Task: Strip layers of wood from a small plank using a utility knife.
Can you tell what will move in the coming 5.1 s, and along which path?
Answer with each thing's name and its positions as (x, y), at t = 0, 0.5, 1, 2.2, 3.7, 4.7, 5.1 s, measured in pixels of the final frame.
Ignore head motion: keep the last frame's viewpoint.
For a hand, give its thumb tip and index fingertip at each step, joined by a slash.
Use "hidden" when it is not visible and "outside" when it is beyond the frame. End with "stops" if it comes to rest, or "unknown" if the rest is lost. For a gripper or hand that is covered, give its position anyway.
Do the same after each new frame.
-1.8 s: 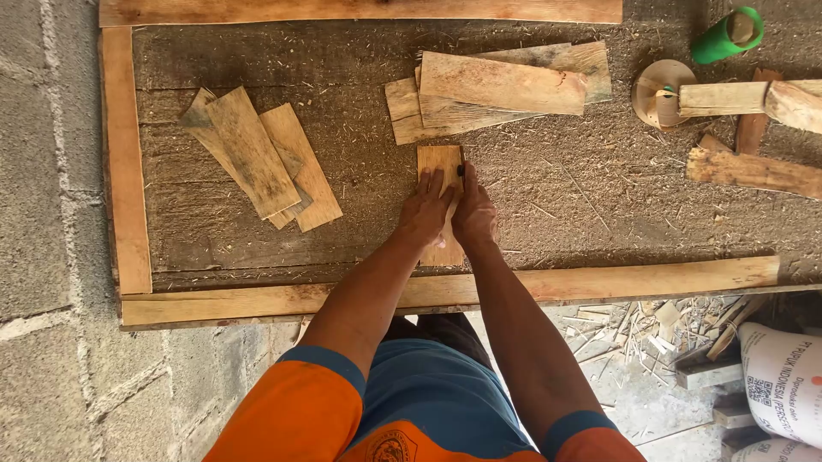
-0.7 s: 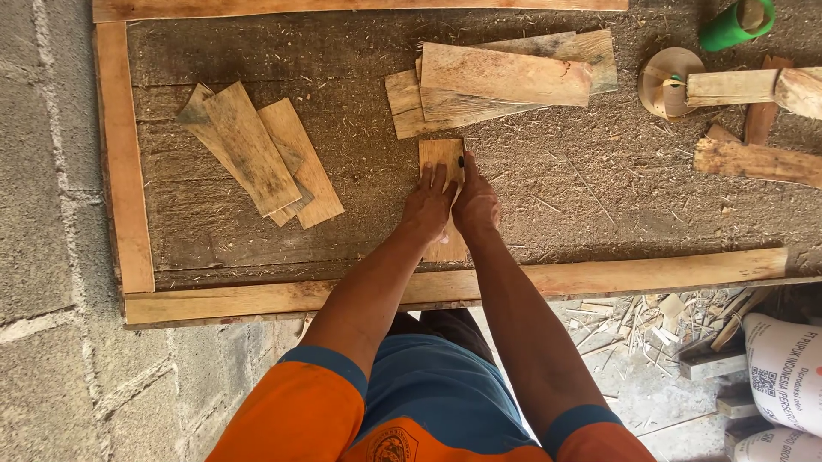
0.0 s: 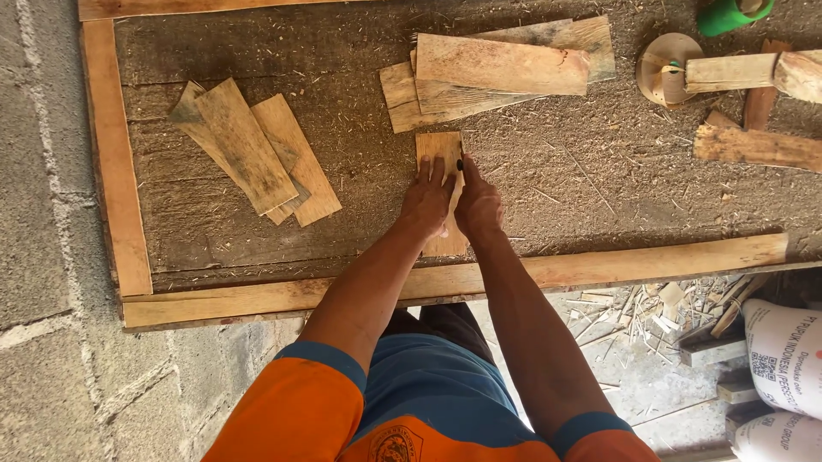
red utility knife: (461, 163) (466, 176) (468, 188) (468, 224) (466, 265) (462, 157) (464, 157)
left hand: (441, 239)/(453, 169) (442, 239)/(455, 168) (443, 238)/(457, 168) (442, 236)/(453, 168) (433, 202)/(453, 167) (442, 236)/(452, 170) (442, 234)/(453, 171)
right hand: (471, 195)/(468, 156) (474, 198)/(474, 167) (473, 211)/(472, 183) (473, 247)/(473, 218) (472, 295)/(473, 258) (470, 185)/(471, 151) (469, 183)/(475, 150)

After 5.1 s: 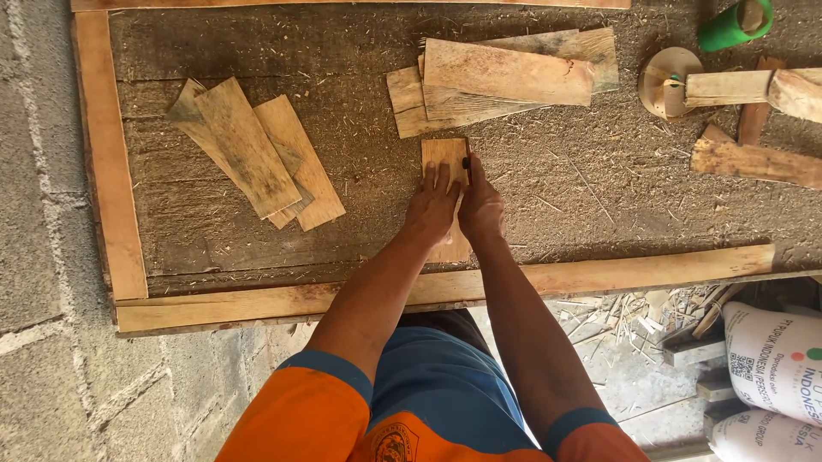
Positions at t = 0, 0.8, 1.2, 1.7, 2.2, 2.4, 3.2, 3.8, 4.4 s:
red utility knife: (469, 162) (468, 169) (470, 190) (471, 216) (473, 238) (472, 248) (472, 263) (470, 277) (470, 281)
left hand: (446, 239)/(458, 176) (442, 240)/(459, 173) (444, 241)/(460, 175) (445, 242)/(459, 177) (447, 244)/(459, 177) (444, 245)/(459, 177) (439, 234)/(458, 178) (432, 229)/(456, 183) (428, 213)/(456, 174)
right hand: (472, 187)/(480, 155) (476, 191)/(471, 166) (475, 211)/(471, 184) (476, 238)/(476, 209) (478, 260)/(478, 231) (477, 273)/(477, 241) (478, 292)/(477, 257) (469, 308)/(477, 267) (478, 313)/(476, 278)

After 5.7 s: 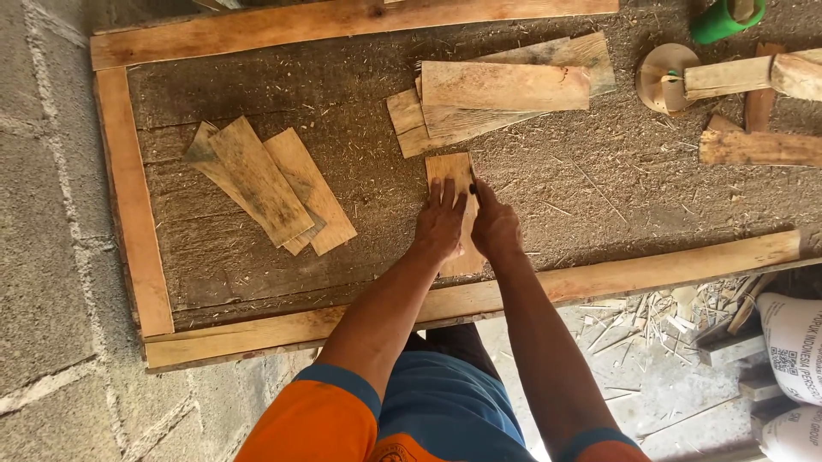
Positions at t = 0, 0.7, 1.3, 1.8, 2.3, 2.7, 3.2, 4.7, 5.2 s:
red utility knife: (474, 186) (484, 280) (487, 291) (508, 234) (534, 206) (510, 221) (575, 180) (590, 218) (590, 218)
small tan plank with a knot: (455, 214) (455, 214) (455, 214) (455, 214) (455, 214) (455, 214) (455, 214) (448, 215) (433, 210)
thin wood sliver: hidden (476, 210) (476, 210) (476, 210) (511, 218) (539, 225) (547, 216) hidden hidden
left hand: (458, 255)/(463, 187) (455, 252)/(463, 184) (455, 255)/(462, 188) (448, 245)/(474, 194) (450, 249)/(471, 187) (450, 249)/(465, 183) (454, 247)/(455, 182) (438, 235)/(404, 213) (426, 224)/(398, 214)
right hand: (484, 207)/(477, 181) (496, 312)/(490, 274) (501, 317)/(493, 284) (503, 263)/(488, 238) (512, 223)/(512, 215) (507, 249)/(502, 240) (571, 215)/(558, 192) (484, 219)/(487, 218) (480, 220)/(480, 216)

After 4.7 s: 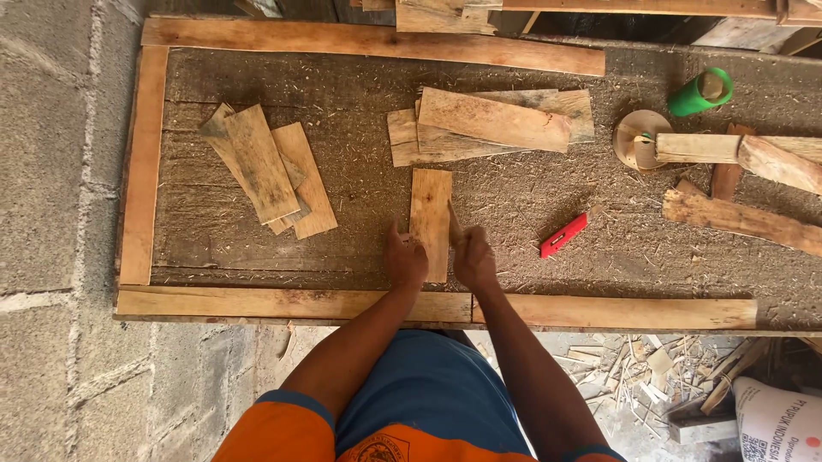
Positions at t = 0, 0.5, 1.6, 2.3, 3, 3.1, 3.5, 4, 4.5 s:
small tan plank with a knot: (430, 225) (418, 221) (458, 232) (459, 221) (457, 215) (453, 213) (457, 222) stops
short gray-stained wood sheet: hidden (399, 198) (416, 225) (419, 218) (269, 171) (264, 169) (257, 156) (254, 166) (254, 166)
fanned stack of short wood sheets: (268, 169) (268, 169) (268, 169) (268, 169) (268, 169) (260, 164) (252, 156) (243, 167) (243, 167)
left hand: (419, 246)/(391, 220) (410, 236)/(386, 223) (415, 248)/(384, 227) (410, 236)/(404, 230) (319, 206)/(291, 184) (339, 225)/(336, 200) (297, 216)/(301, 188) (362, 277)/(343, 242) (363, 275)/(344, 244)
right hand: (464, 237)/(467, 236) (459, 235)/(459, 231) (658, 402)/(646, 390) (436, 263)/(479, 220) (448, 258)/(484, 214) (448, 255)/(484, 211) (469, 236)/(495, 188) (531, 152)/(517, 113) (544, 132)/(540, 130)

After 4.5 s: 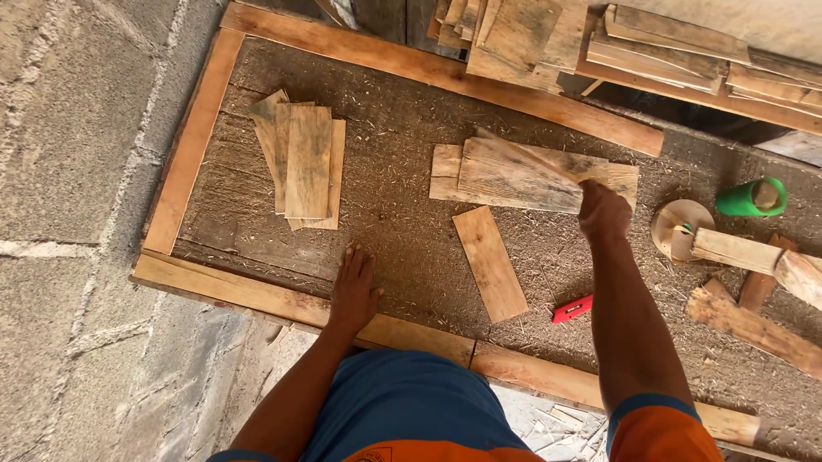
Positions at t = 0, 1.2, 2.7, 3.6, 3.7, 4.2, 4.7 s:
small tan plank with a knot: (489, 263) (491, 255) (448, 245) stops
long pinkish wood sheet: (539, 163) (442, 225) (452, 177) stops
left hand: (381, 289)/(372, 255) (417, 278)/(419, 267) (428, 275)/(425, 264) stops
right hand: (590, 196)/(585, 193) (478, 296)/(514, 261) (461, 260)/(464, 261) (459, 260)/(463, 261) (459, 259)/(463, 261) (459, 259)/(463, 261) (461, 277)/(477, 272)

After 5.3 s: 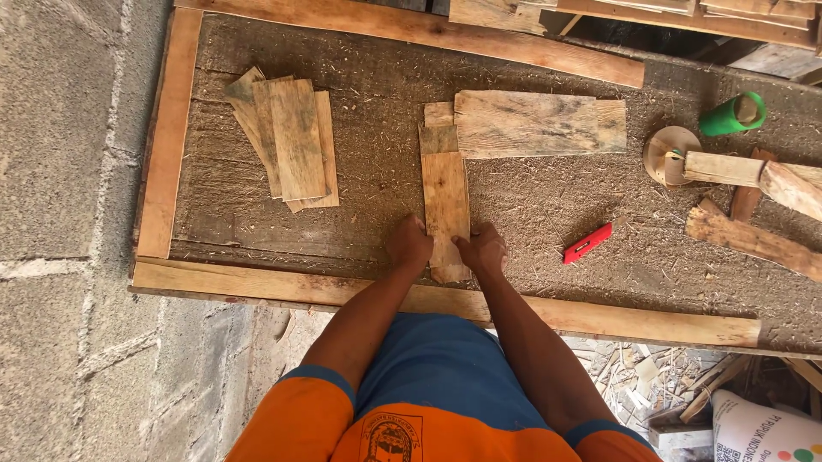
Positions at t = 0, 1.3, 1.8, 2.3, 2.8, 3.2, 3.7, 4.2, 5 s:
small tan plank with a knot: (446, 209) (458, 210) stops
long pinkish wood sheet: (439, 140) (394, 197) (394, 193) (393, 190) (388, 196) (383, 194) (382, 194) (386, 195) (391, 191)
left hand: (432, 238)/(420, 229) (395, 213)/(381, 208) (408, 225)/(411, 206) (399, 214)/(410, 205) (391, 207)/(393, 190) (385, 202)/(386, 191) (384, 200)/(386, 192) (384, 203)/(390, 195) (385, 207)/(395, 197)
right hand: (453, 239)/(476, 232) (490, 207)/(493, 198) (497, 214)/(509, 200) (511, 217)/(515, 220) (504, 219)/(513, 222) (503, 216)/(506, 217) (499, 221)/(502, 219) (500, 223)/(504, 220) (505, 222)/(510, 220)

